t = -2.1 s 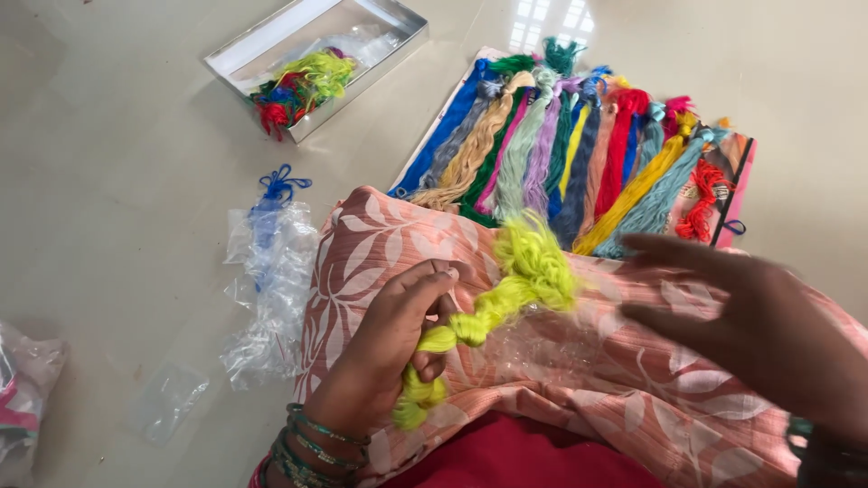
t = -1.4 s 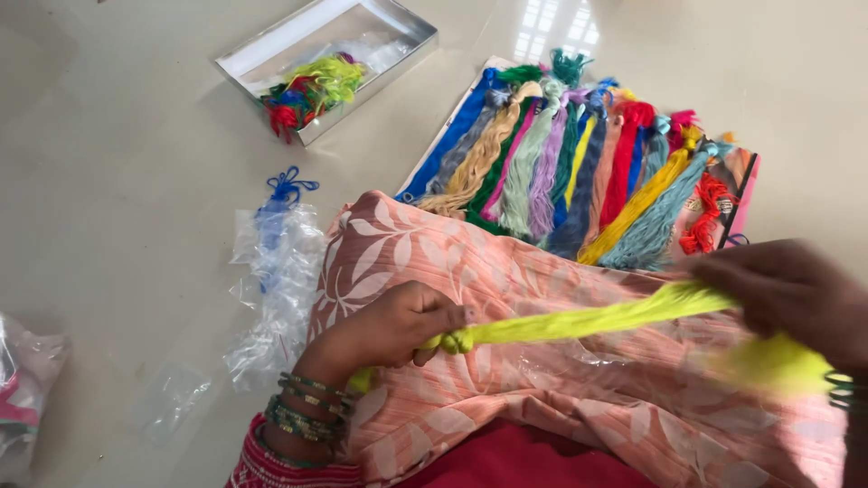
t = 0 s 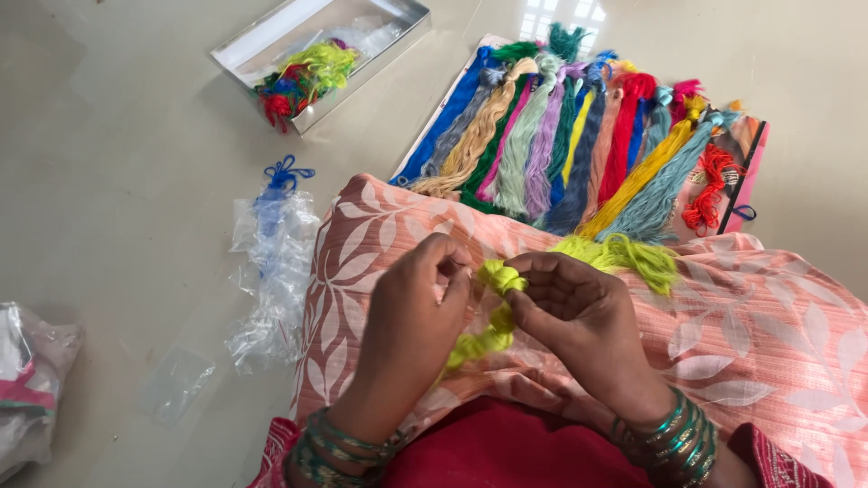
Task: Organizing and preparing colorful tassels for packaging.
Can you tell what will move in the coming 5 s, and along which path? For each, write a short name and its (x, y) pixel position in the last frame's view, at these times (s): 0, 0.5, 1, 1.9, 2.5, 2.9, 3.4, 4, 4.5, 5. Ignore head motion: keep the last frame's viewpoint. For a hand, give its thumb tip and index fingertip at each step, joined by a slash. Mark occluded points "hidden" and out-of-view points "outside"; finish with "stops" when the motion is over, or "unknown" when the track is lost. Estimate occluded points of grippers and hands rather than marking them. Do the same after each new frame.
lime green thread tassel: (515, 275) (550, 263) (550, 271) (541, 279) (538, 266) (542, 218) (567, 166) (592, 169) (643, 169) (641, 195)
left hand: (467, 274)/(462, 265) (498, 299)/(487, 291) (500, 305)/(479, 302) (490, 294)/(484, 297) (505, 244)/(517, 249) (532, 197)/(535, 199) (523, 147)/(538, 158) (544, 170)/(551, 175) (557, 180)/(562, 181) (560, 189)/(568, 191)
right hand: (516, 301)/(510, 270) (514, 315)/(512, 280) (507, 336)/(501, 289) (545, 305)/(535, 282) (559, 306)/(556, 267) (551, 229)/(559, 187) (629, 161)/(620, 166) (664, 135)/(650, 136) (730, 157)/(706, 162) (713, 163)/(740, 154)

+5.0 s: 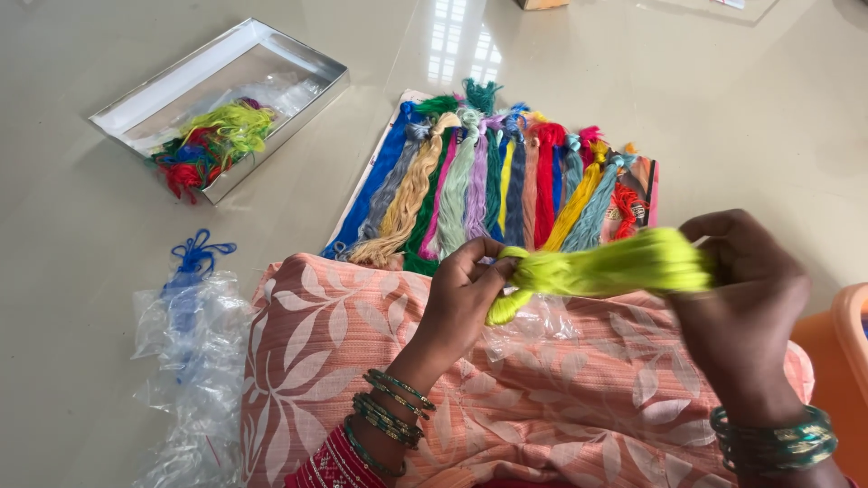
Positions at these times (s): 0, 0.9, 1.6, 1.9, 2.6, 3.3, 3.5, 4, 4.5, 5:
lime green thread tassel: (590, 270) (483, 273) (501, 277) (531, 243) (527, 274) (581, 285) (576, 289) (551, 305) (546, 294) (542, 299)
left hand: (509, 262)/(516, 261) (468, 239)/(479, 243) (475, 236)/(488, 235) (475, 236)/(480, 231) (494, 235)/(527, 214) (532, 293)/(545, 279) (526, 289)/(539, 267) (536, 299)/(553, 286) (543, 308)/(554, 282) (559, 315)/(535, 303)
right hand: (658, 249)/(674, 234) (621, 255)/(623, 232) (498, 318)/(512, 247) (590, 264)/(574, 235) (549, 267)/(528, 250) (632, 315)/(610, 293) (628, 339)/(601, 287) (571, 325)/(561, 289) (570, 326)/(578, 294) (563, 331)/(569, 296)

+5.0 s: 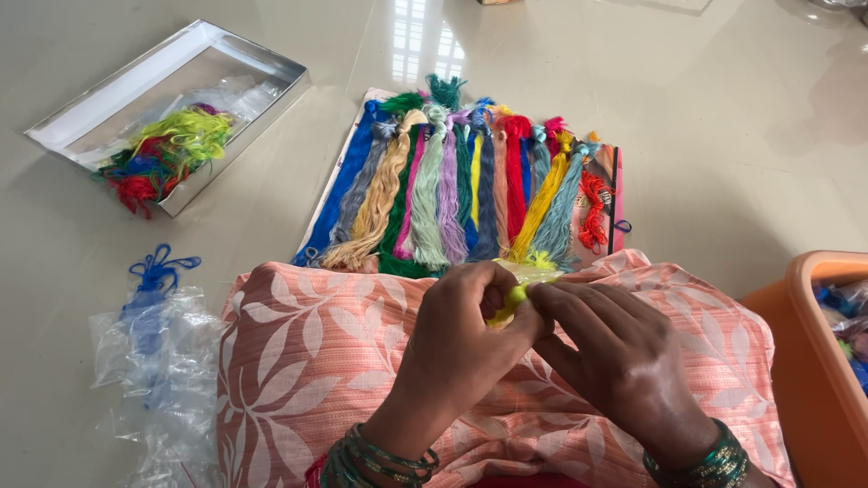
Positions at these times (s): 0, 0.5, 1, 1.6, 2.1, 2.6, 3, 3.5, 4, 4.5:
lime green thread tassel: (515, 293) (531, 316) (512, 319) (531, 302) (517, 293) (532, 304) (523, 277) (522, 290) (538, 298) (537, 165)
left hand: (533, 308)/(509, 297) (521, 303)/(527, 307) (513, 299)/(506, 318) (520, 312)/(502, 319) (501, 281)/(510, 296) (516, 297)/(532, 308) (457, 246)/(474, 245) (483, 262)/(486, 252) (520, 292)/(536, 273) (524, 198)/(513, 197)
right hand: (538, 323)/(542, 288) (547, 320)/(550, 294) (538, 320)/(529, 288) (540, 324)/(546, 305) (526, 320)/(516, 259) (553, 310)/(537, 277) (607, 273)/(575, 274) (637, 263)/(640, 241) (524, 294)/(509, 262) (633, 47)/(617, 43)

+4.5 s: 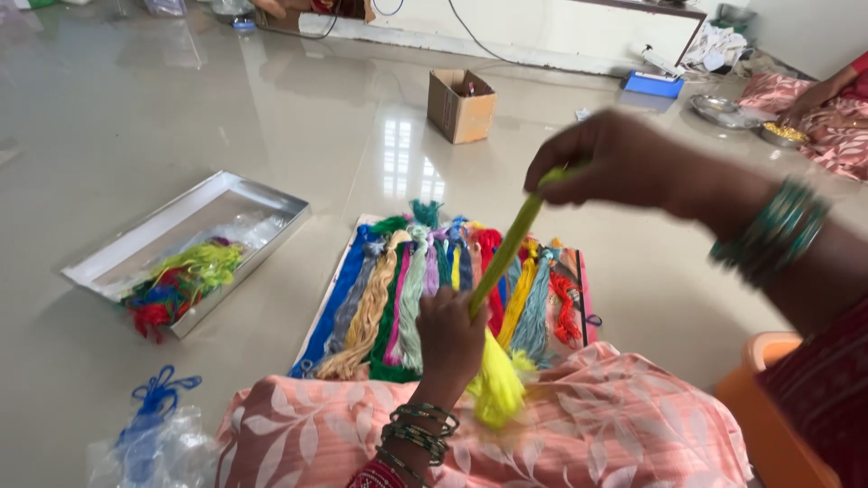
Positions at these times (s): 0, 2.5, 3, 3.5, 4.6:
lime green thread tassel: (491, 282) (478, 170) (455, 233) (386, 270) (332, 349)
left hand: (488, 306)/(479, 306) (531, 200)/(510, 137) (368, 319)/(382, 327) (218, 407)/(226, 424) (241, 462)/(250, 475)

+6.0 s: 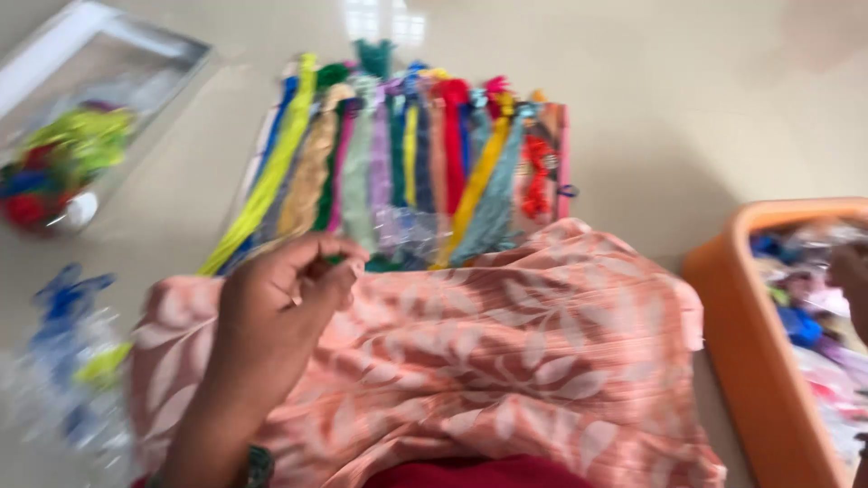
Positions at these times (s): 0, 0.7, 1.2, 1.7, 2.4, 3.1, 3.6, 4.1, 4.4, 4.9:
light pink thread bundle: (810, 291) (768, 275) (765, 263) (661, 254) (366, 227) (356, 237) (341, 225) (343, 226) (350, 234) (348, 233)
small clear plastic pouch: (811, 289) (771, 271) (767, 260) (665, 248) (376, 216) (362, 238) (348, 216) (349, 227) stops
left hand: (341, 274)/(349, 256) (332, 277)/(341, 274) (335, 272)/(344, 269) (336, 266)/(346, 261) (457, 478)/(480, 461) (365, 243)/(368, 237) (319, 227)/(341, 222) (317, 222)/(333, 232) (323, 229)/(331, 225) (326, 232)/(323, 226)
right hand: (821, 255)/(818, 261) (738, 286)/(773, 266) (753, 283)/(764, 285) unknown

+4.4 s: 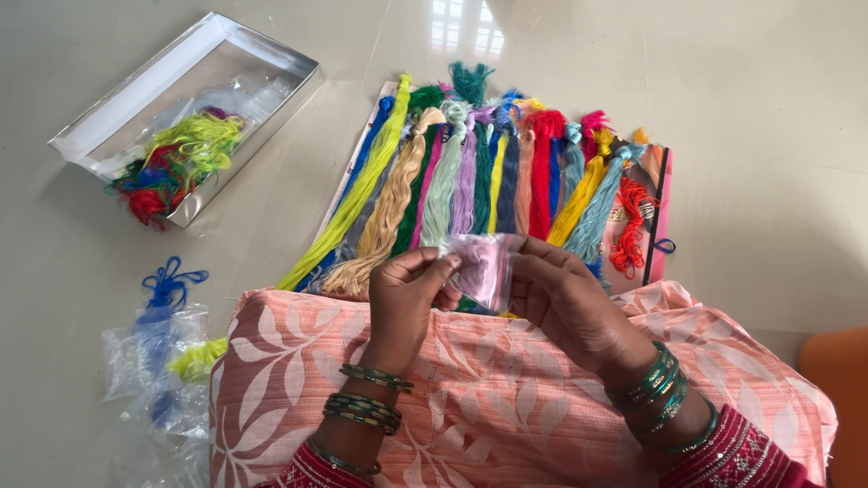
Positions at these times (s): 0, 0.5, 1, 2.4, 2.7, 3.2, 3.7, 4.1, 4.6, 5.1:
light pink thread bundle: (476, 268) (471, 266) (498, 258) (488, 283) (473, 269) (468, 277) (557, 238) (560, 248) (533, 254) (507, 271)
small clear plastic pouch: (481, 268) (470, 264) (498, 257) (488, 275) (480, 270) (477, 277) (482, 286) (184, 341) (137, 404) (80, 479)
left hand: (448, 258)/(456, 254) (450, 260)/(447, 253) (445, 251)/(437, 245) (487, 281)/(492, 284) (461, 263)/(453, 241) (451, 257)/(464, 250) (440, 269)/(452, 269) (162, 310)/(165, 315) (197, 316)/(178, 304) (475, 259)/(486, 268)
right hand: (515, 253)/(487, 245) (504, 267)/(488, 270) (507, 262)/(499, 260) (493, 283)/(483, 281) (507, 268)/(489, 259) (509, 271)/(498, 263) (591, 223)/(570, 220) (589, 227)/(564, 223) (563, 243)/(543, 233) (526, 272)/(516, 241)

